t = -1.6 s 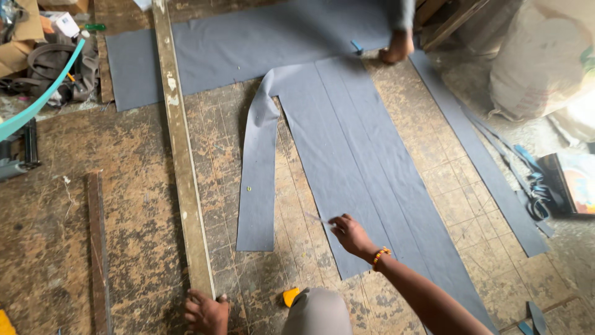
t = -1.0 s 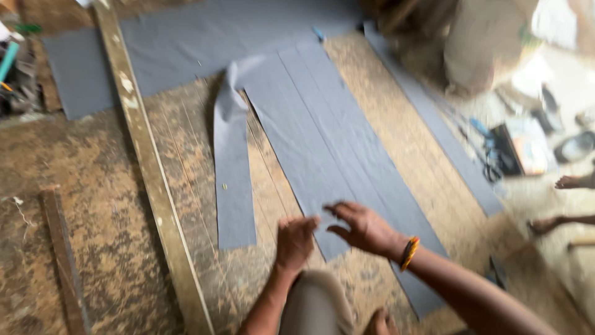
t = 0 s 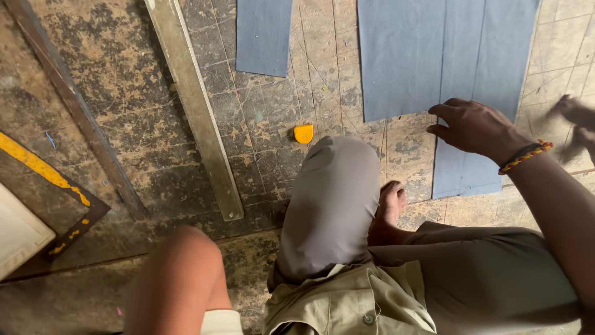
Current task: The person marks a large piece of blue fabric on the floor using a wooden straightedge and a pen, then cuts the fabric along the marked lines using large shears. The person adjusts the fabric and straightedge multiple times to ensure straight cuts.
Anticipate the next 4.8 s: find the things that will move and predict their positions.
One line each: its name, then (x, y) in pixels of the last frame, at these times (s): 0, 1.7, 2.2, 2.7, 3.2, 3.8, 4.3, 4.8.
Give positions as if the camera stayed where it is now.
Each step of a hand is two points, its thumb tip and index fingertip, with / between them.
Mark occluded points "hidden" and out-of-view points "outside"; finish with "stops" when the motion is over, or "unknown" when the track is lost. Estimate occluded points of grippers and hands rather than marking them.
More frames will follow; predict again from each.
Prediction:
large brass-handled shears: hidden (295, 264) (294, 255) (228, 232) (262, 88) (344, 53) (372, 29) (347, 9)

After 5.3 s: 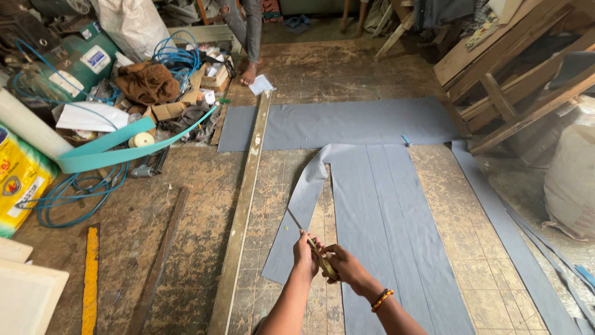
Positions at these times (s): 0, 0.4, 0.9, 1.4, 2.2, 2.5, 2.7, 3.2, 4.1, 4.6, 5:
large brass-handled shears: (311, 245) (316, 241) (324, 237) (321, 242) (446, 318) outside outside outside outside outside outside
left hand: (301, 230)/(312, 235) (311, 231)/(317, 237) (313, 226)/(322, 231) (312, 231)/(319, 235) (367, 334)/(368, 328) outside outside outside outside/(384, 333) outside/(386, 331) outside/(386, 332)
right hand: (327, 254)/(321, 253) (321, 269)/(327, 267) (323, 263)/(332, 270) (323, 259)/(331, 275) outside outside outside outside outside outside outside

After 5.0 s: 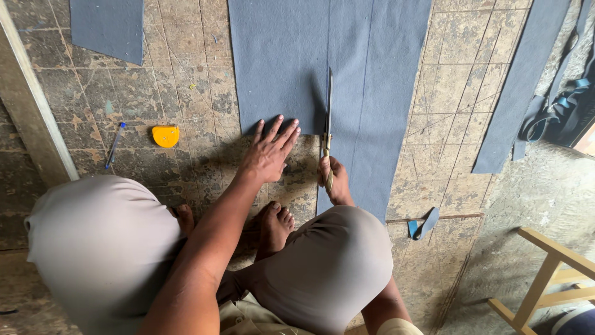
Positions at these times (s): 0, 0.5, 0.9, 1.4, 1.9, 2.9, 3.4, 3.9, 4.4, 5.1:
large brass-handled shears: (328, 136) (327, 134) (329, 114) (330, 92) (331, 70) (333, 15) outside outside outside outside
left hand: (278, 163)/(297, 127) (280, 164)/(295, 127) (280, 165)/(294, 127) (282, 167)/(293, 128) (286, 164)/(295, 127) (291, 169)/(296, 127) (288, 140)/(294, 122) (262, 110)/(272, 85) outside outside
right hand: (324, 157)/(319, 171) (322, 154)/(321, 172) (324, 134)/(322, 153) (326, 111)/(323, 132) (329, 89)/(325, 113) (329, 34)/(327, 68) outside/(326, 37) outside/(329, 19) outside outside

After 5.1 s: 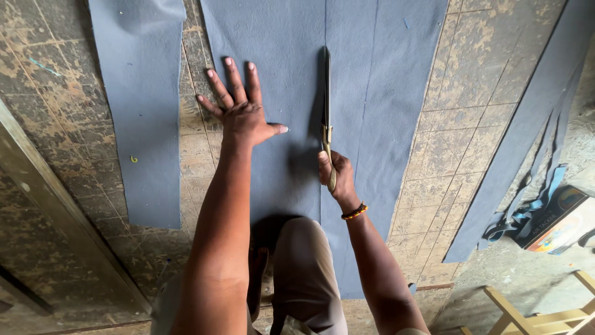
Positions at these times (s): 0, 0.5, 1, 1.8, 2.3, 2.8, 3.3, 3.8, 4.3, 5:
large brass-handled shears: (327, 128) (329, 110) (329, 92) (331, 40) (331, 1) outside outside (332, 103) outside outside
left hand: (287, 130)/(247, 63) (287, 131)/(248, 67) (287, 133)/(250, 71) (286, 135)/(251, 76) (286, 135)/(252, 78) (287, 136)/(253, 79) stops
right hand: (322, 152)/(323, 168) (323, 134)/(325, 154) (325, 116)/(324, 137) (327, 66)/(327, 93) (325, 29)/(326, 63) outside/(324, 35) outside/(327, 19) (325, 127)/(331, 139) (343, 12)/(341, 52) outside/(330, 5)

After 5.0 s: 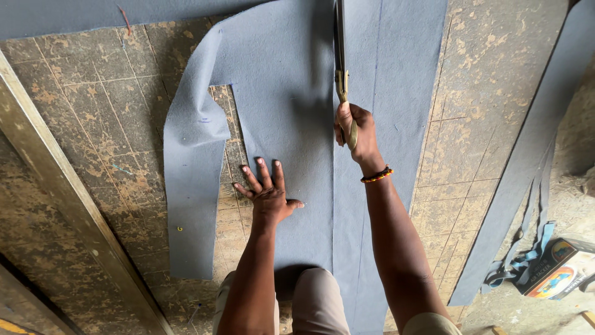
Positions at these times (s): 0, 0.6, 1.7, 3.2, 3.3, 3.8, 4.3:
large brass-handled shears: (341, 76) (343, 118) outside (304, 331) (304, 331) (306, 334) (317, 334)
left hand: (302, 205)/(275, 162) (302, 204)/(272, 160) (269, 158)/(243, 118) (351, 333)/(369, 314) stops
right hand: (343, 103)/(338, 125) (338, 160)/(339, 169) outside outside outside outside outside

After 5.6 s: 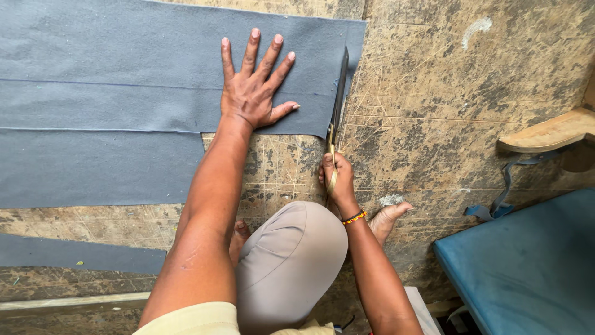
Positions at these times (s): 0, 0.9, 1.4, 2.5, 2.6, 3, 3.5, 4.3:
large brass-handled shears: (334, 126) (338, 108) (340, 92) (453, 130) (459, 167) (467, 220) (507, 195) (330, 23)
large marked blue fabric: (139, 102) (139, 102) (139, 102) (139, 102) (139, 102) (139, 102) (139, 102) (68, 89)
small blue fabric strip: hidden hidden (353, 60) (353, 60) (353, 60) (354, 58) outside outside
right hand: (327, 154)/(323, 168) (329, 137)/(327, 157) (334, 123)/(330, 141) (435, 166)/(426, 183) (446, 197)/(443, 213) (457, 248)/(458, 262) (497, 232)/(494, 238) (358, 59)/(376, 70)

